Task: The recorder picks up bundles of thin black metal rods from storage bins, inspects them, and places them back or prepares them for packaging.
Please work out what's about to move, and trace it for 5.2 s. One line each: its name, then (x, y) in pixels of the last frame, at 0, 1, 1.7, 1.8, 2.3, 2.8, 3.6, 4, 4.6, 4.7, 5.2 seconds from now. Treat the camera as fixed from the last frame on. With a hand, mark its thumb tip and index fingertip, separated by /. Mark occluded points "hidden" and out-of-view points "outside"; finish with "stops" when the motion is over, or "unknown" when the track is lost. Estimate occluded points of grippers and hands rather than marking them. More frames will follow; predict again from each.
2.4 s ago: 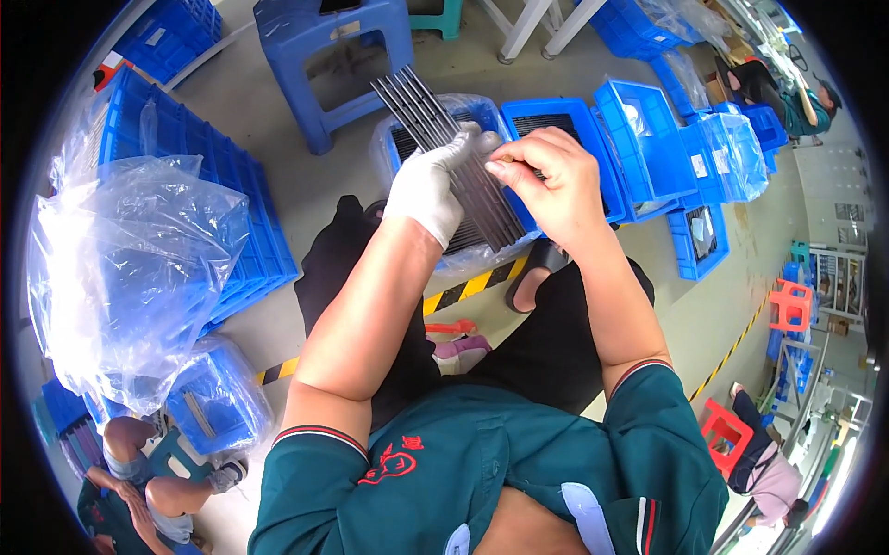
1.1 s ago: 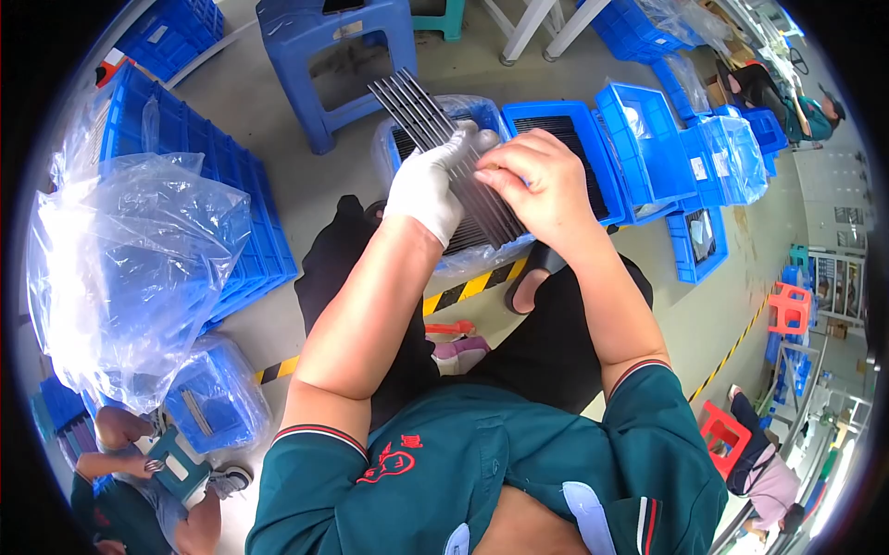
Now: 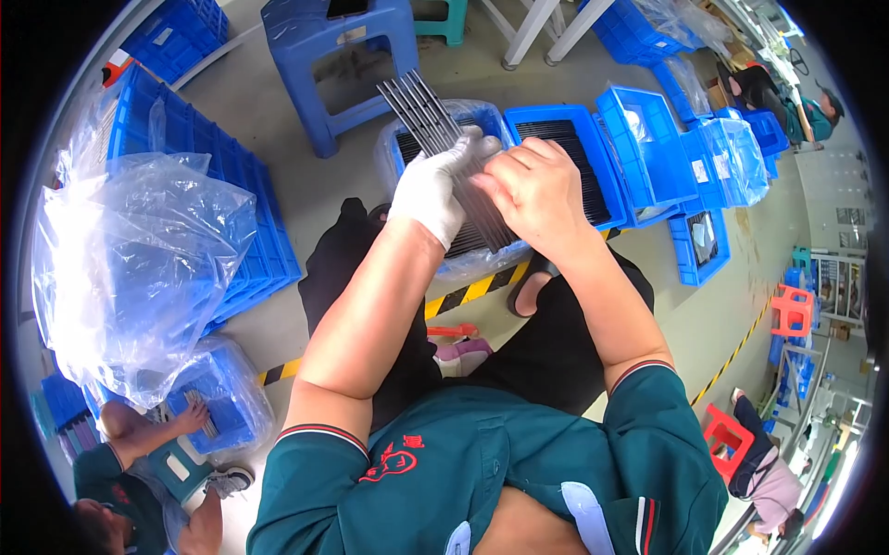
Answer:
bundle of thin black metal rods: (450, 158) (448, 158) (442, 155) (446, 153) (447, 157) (444, 159) (454, 158) (454, 158) (435, 157) (440, 156) (451, 180)
small thin metal pin: hidden (472, 161) (467, 164) (466, 164) (462, 166) (482, 159) (520, 147) (468, 167) hidden hidden hidden
right hand: (483, 182)/(498, 178) (485, 168)/(490, 161) (472, 184)/(472, 172) (479, 175)/(482, 164) (475, 174)/(480, 164) (468, 185)/(477, 177) (542, 141)/(551, 139) (483, 174)/(488, 164) (462, 179)/(470, 172) (463, 180)/(472, 173) (516, 168)/(531, 168)

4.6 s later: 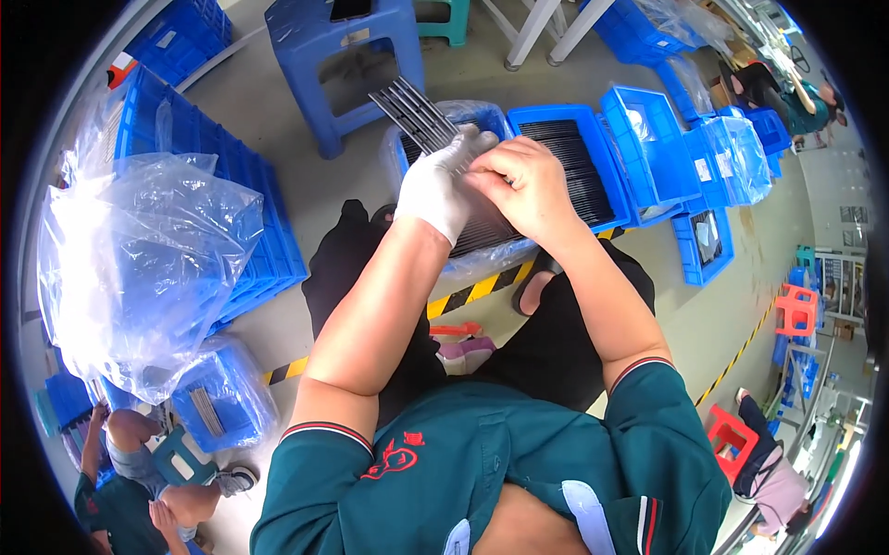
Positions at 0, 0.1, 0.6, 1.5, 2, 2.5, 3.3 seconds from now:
bundle of thin black metal rods: (447, 158) (452, 157) (462, 181) (512, 213) (555, 152) hidden hidden
small thin metal pin: hidden hidden hidden (617, 307) (664, 305) (668, 281) (662, 273)
left hand: (462, 135)/(471, 131) (463, 135)/(476, 131) (473, 155)/(480, 149) (529, 213)/(522, 213) (547, 165)/(548, 164) (552, 136)/(548, 132) (543, 144)/(543, 142)
right hand: (473, 180)/(482, 173) (475, 181)/(483, 174) (527, 170)/(541, 169) (615, 317)/(626, 306) (662, 313)/(669, 299) (674, 290)/(675, 278) (667, 280)/(669, 271)

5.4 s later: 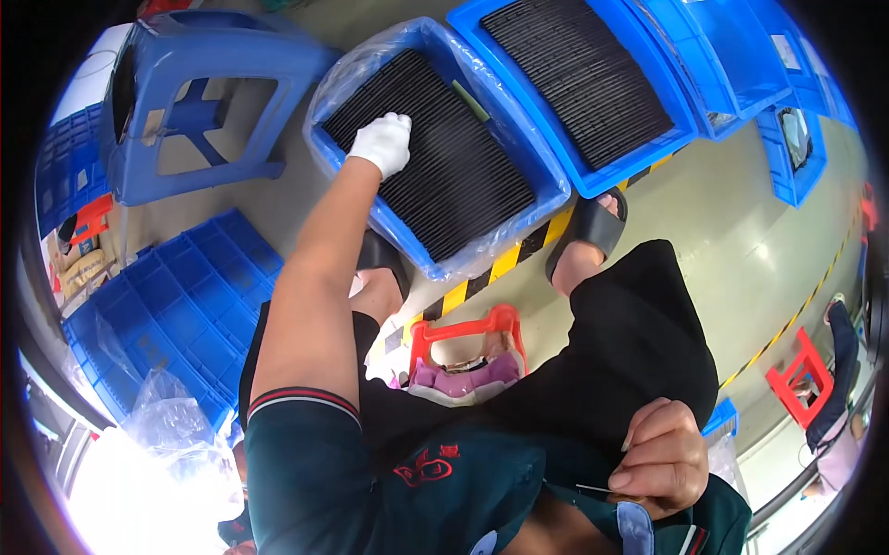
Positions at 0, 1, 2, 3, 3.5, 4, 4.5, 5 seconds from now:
bundle of thin black metal rods: hidden (401, 113) (323, 382) (337, 425) (374, 408) (377, 410) (380, 414) (382, 404)
small thin metal pin: (596, 488) (609, 481) (529, 341) hidden hidden hidden hidden hidden
left hand: (397, 141)/(396, 130) (392, 125)/(387, 117) (243, 374)/(260, 392) (374, 467)/(400, 404) (409, 449)/(443, 384) (407, 453)/(441, 388) (407, 462)/(441, 398) (402, 460)/(439, 394)
right hand: (600, 505)/(608, 480) (611, 499)/(623, 475) (586, 371)/(572, 336) (267, 323)/(237, 246) (275, 357)/(266, 294) (287, 347)/(274, 294) (295, 348)/(277, 283) (296, 331)/(282, 239)

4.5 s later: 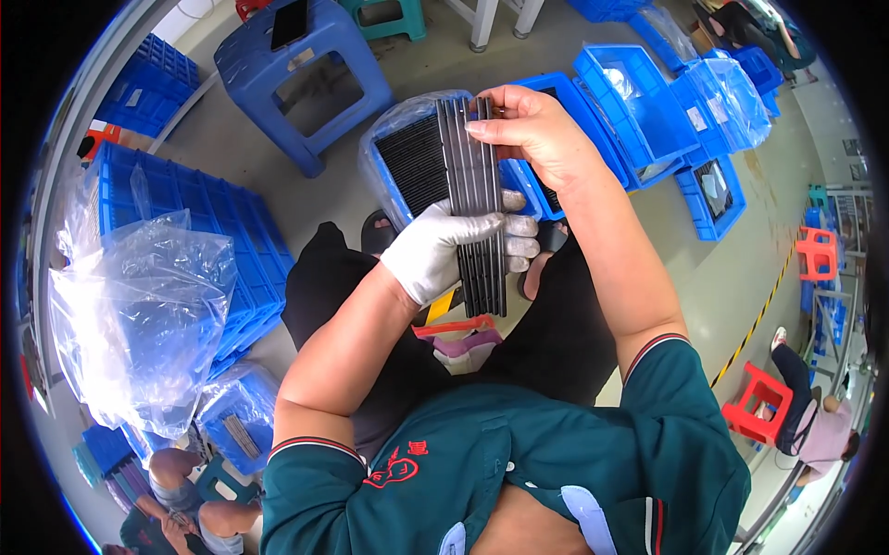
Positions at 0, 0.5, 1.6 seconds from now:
bundle of thin black metal rods: (474, 205) (473, 205) (433, 184)
left hand: (498, 217)/(512, 200) (495, 215)/(510, 200) (461, 188)/(477, 174)
right hand: (469, 125)/(464, 108) (470, 122)/(465, 102) (458, 148)/(468, 137)

